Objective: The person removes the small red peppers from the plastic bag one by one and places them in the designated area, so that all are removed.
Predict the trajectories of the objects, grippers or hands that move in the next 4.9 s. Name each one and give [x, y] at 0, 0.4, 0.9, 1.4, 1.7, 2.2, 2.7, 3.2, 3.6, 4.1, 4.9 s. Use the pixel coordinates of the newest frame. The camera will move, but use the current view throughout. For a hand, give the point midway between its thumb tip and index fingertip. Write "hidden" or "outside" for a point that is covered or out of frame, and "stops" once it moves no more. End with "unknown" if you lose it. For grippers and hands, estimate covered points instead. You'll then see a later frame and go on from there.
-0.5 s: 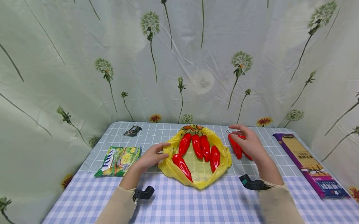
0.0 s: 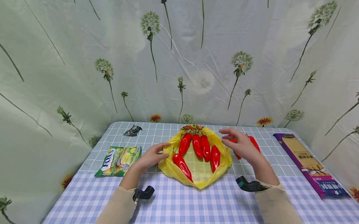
small red pepper: [215, 158] [215, 158] [215, 158] [215, 158] [215, 158] [213, 159] [211, 161] [210, 161] [209, 161] [209, 162] [207, 163]
right hand: [220, 138] [215, 142] [214, 145] [213, 149] [213, 151] [211, 153] [209, 155] [207, 155] [207, 156] [206, 157] [203, 157]

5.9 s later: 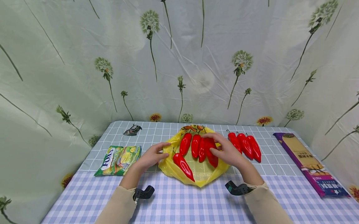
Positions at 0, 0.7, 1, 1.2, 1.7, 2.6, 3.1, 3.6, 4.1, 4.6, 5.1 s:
small red pepper: [211, 152] [219, 143] [224, 141] [228, 139] [240, 134] [254, 134] [262, 138] [264, 142] [264, 146] [264, 147] [266, 149]
right hand: [205, 145] [213, 139] [218, 137] [223, 135] [236, 130] [251, 130] [260, 133] [264, 138] [264, 142] [264, 143] [263, 133]

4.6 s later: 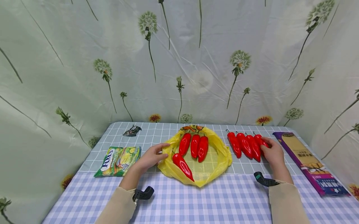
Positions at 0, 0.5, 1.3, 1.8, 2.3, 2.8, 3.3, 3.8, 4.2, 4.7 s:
right hand: [264, 142] [262, 132] [240, 124] [222, 128] [209, 135] [197, 142] [187, 152] [182, 159] [180, 163] [179, 165]

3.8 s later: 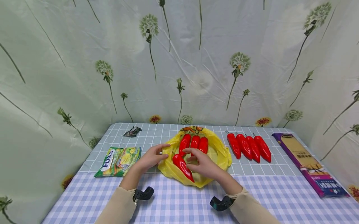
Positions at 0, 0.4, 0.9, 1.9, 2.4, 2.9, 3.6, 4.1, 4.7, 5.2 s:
small red pepper: [183, 167] [183, 167] [183, 168] [185, 169] [188, 164] [195, 159] [210, 153] [222, 153] [236, 157] [241, 163]
right hand: [182, 160] [180, 164] [179, 166] [180, 170] [184, 164] [190, 154] [204, 146] [218, 144] [228, 146] [234, 152]

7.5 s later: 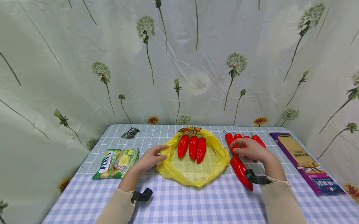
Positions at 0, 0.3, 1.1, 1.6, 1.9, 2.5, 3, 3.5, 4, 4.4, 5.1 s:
small red pepper: [201, 150] [201, 150] [201, 150] [201, 150] [201, 150] [200, 151] [200, 154] [201, 158] stops
right hand: [231, 151] [226, 142] [210, 138] [202, 143] [200, 145] [197, 150] [196, 154] [195, 158] [196, 157] [195, 152] [196, 150]

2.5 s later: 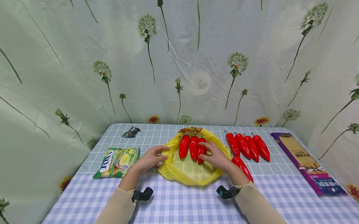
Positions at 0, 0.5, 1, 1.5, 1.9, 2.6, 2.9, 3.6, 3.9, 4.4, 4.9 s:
small red pepper: [201, 151] [201, 154] [202, 158] [202, 157] [203, 158] [203, 158] [205, 157] [220, 157] [230, 155] [240, 155] [249, 158]
right hand: [198, 150] [197, 154] [196, 158] [197, 156] [196, 151] [197, 150] [199, 148] [212, 147] [220, 144] [232, 144] [241, 148]

